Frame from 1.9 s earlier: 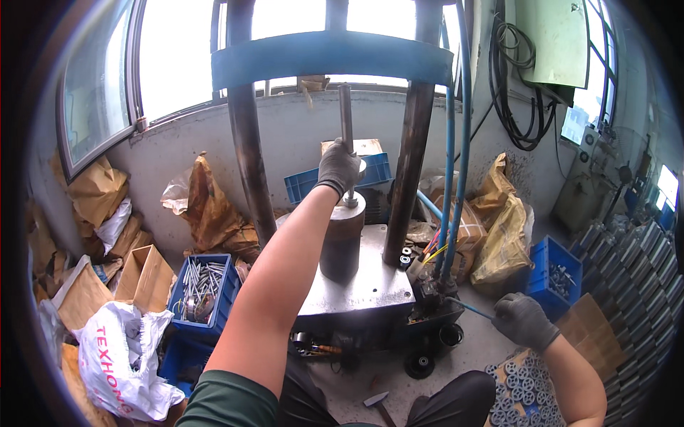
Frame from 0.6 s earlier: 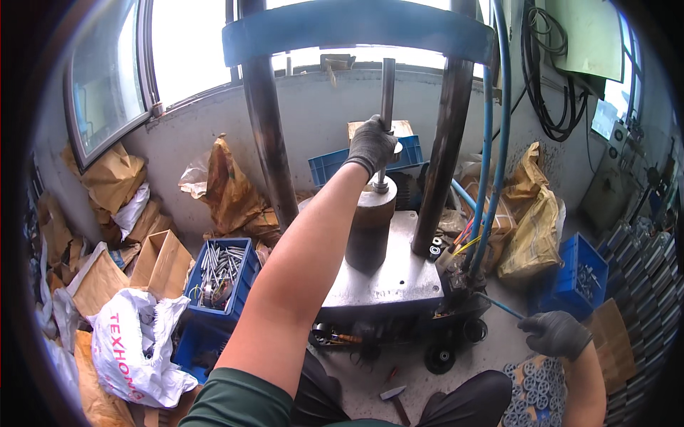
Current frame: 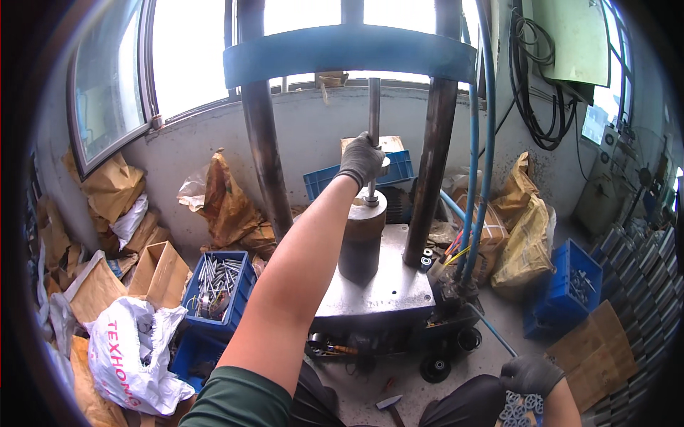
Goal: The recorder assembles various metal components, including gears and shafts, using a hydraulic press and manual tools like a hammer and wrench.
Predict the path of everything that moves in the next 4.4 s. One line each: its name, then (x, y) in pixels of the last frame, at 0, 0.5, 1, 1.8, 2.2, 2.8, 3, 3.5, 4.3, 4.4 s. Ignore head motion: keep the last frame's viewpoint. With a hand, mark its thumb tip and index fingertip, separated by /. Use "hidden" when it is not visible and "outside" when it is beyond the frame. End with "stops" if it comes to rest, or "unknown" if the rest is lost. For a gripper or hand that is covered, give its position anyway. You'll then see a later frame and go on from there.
blue press lever with ball knob: (494, 332) (496, 333) (493, 328) (498, 306) (492, 328) (498, 315) (507, 286) (493, 329) stops
right hand: (502, 381)/(507, 378) (504, 383)/(503, 378) (508, 372)/(506, 367) (540, 290)/(536, 276) (509, 371)/(507, 364) (530, 313)/(528, 301) (547, 233)/(555, 202) (511, 376)/(508, 371) (510, 368)/(508, 361) (511, 366)/(508, 361)

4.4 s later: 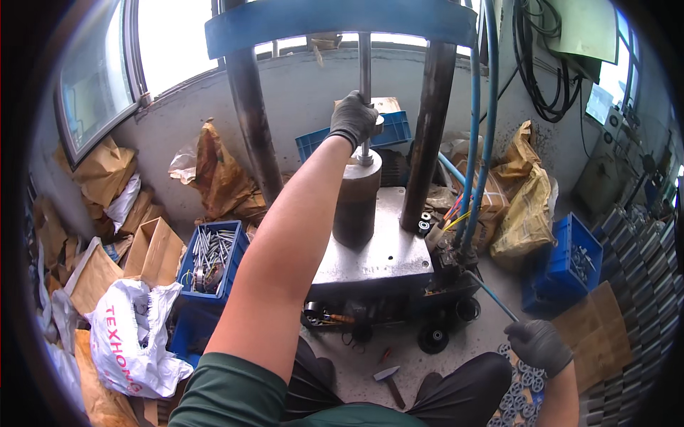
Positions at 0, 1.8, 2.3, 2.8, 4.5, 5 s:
blue press lever with ball knob: (494, 298) (510, 258) (511, 296) (507, 287) stops
steel shaft with rotor: (367, 129) (316, 235) (346, 293) (399, 346) outside hidden
steel pressing tube: (366, 66) hidden (327, 238) stops
left hand: (378, 118)/(366, 105) (331, 236)/(332, 225) (335, 261)/(352, 274) (395, 338)/(401, 335) (401, 340)/(407, 337) (419, 342)/(423, 342)
right hand: (512, 342)/(509, 335) (542, 206)/(542, 210) (538, 308)/(552, 296) (409, 340)/(391, 358) outside unknown

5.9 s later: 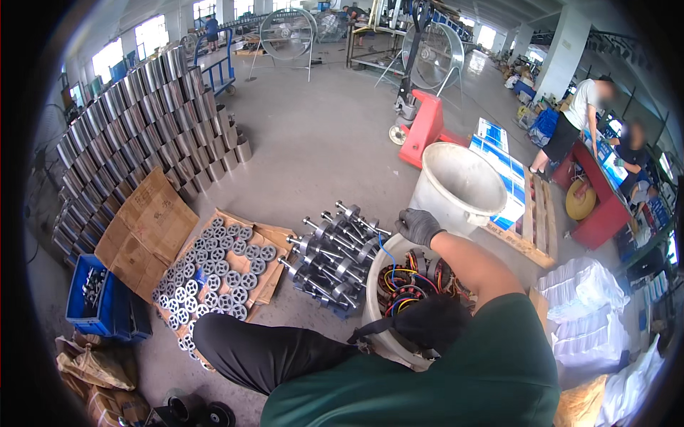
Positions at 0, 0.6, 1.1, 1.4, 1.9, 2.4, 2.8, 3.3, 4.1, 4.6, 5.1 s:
left hand: outside outside outside outside (237, 426)/(235, 424) outside outside unknown
right hand: (398, 222)/(405, 222) (399, 223)/(406, 223) (402, 221)/(407, 220) (404, 221)/(407, 220) (410, 219)/(410, 216) (192, 226)/(190, 221) outside/(200, 422) outside (171, 391)/(172, 390) (155, 363)/(154, 360) (164, 374)/(165, 371)

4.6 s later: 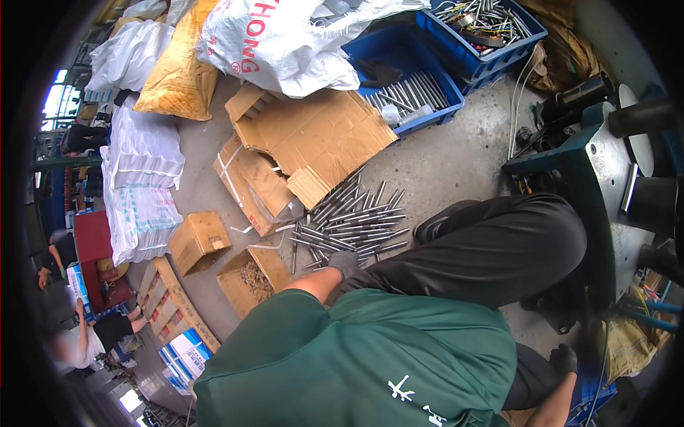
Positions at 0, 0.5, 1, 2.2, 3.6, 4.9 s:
bare steel shaft: hidden hidden hidden (330, 224) (640, 189) (440, 372)
left hand: (354, 264)/(351, 260) (337, 270)/(335, 265) (327, 220)/(331, 217) (328, 237)/(340, 227) (652, 187)/(654, 184) (556, 298)/(564, 299)
right hand: (556, 347)/(555, 350) (553, 341)/(551, 343) (557, 336)/(554, 337) (557, 334)/(555, 334) (561, 319)/(560, 314) (444, 375)/(443, 373)

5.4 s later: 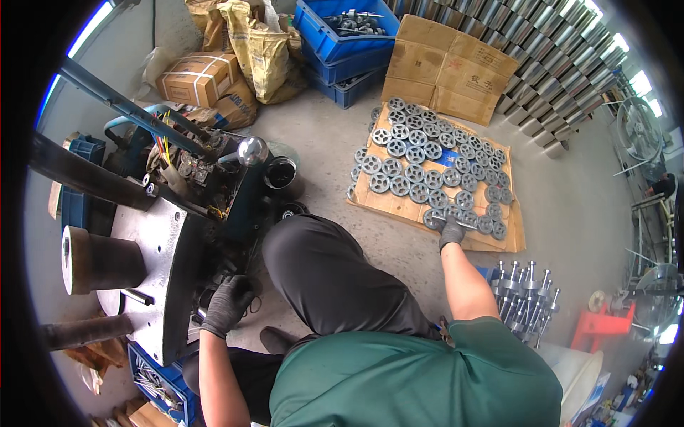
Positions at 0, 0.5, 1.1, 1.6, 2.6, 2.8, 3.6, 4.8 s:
bare steel shaft: (453, 222) (445, 220) (425, 219) (440, 215) hidden hidden (178, 296) hidden
grey spoked metal wheel: (434, 218) (429, 218) hidden hidden hidden hidden (200, 314) (64, 257)
left hand: (252, 296)/(249, 285) (247, 303)/(244, 292) (248, 309)/(241, 299) (253, 311)/(245, 303) (270, 296)/(263, 282) (265, 288)/(256, 275) (216, 294)/(206, 280) (63, 245)/(58, 250)
right hand: (448, 214)/(450, 214) (435, 215)/(436, 219) (427, 212)/(438, 214) (431, 210)/(435, 217) (337, 178)/(339, 177) (333, 174)/(334, 174) (205, 291)/(193, 270) (229, 285)/(219, 271)

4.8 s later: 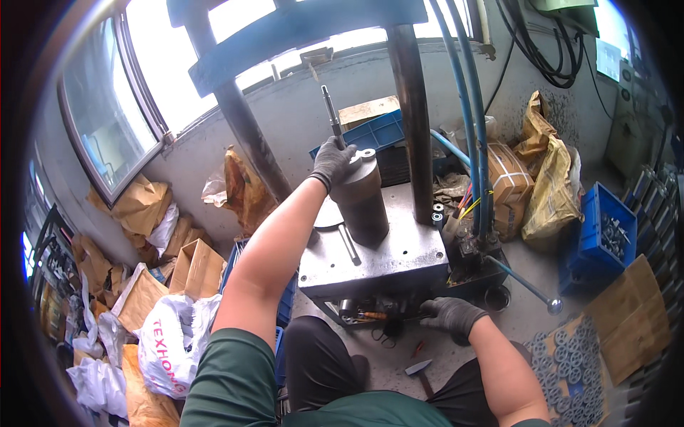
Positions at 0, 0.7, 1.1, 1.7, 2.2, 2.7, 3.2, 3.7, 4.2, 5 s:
bare steel shaft: (335, 123) (345, 133) stops
plastic-wrapped roll of bearings: hidden hidden hidden hidden hidden hidden hidden (226, 402) (237, 397) (253, 343)
left hand: (353, 151)/(342, 146) (379, 150)/(353, 132) (323, 239)/(311, 222) (298, 414)/(286, 412) (245, 411)/(239, 412) (221, 400)/(201, 400) (220, 403)/(209, 399) (242, 410)/(233, 407) (253, 401)/(248, 398) (263, 358)/(257, 355)
right hand: (423, 324)/(423, 309) (433, 317)/(434, 304) (446, 314)/(445, 302) (535, 286)/(538, 285) (517, 297)/(516, 297) (519, 297)/(518, 297) (520, 297)/(519, 295) (513, 301)/(510, 299) (514, 303)/(513, 300) (399, 322)/(382, 303)

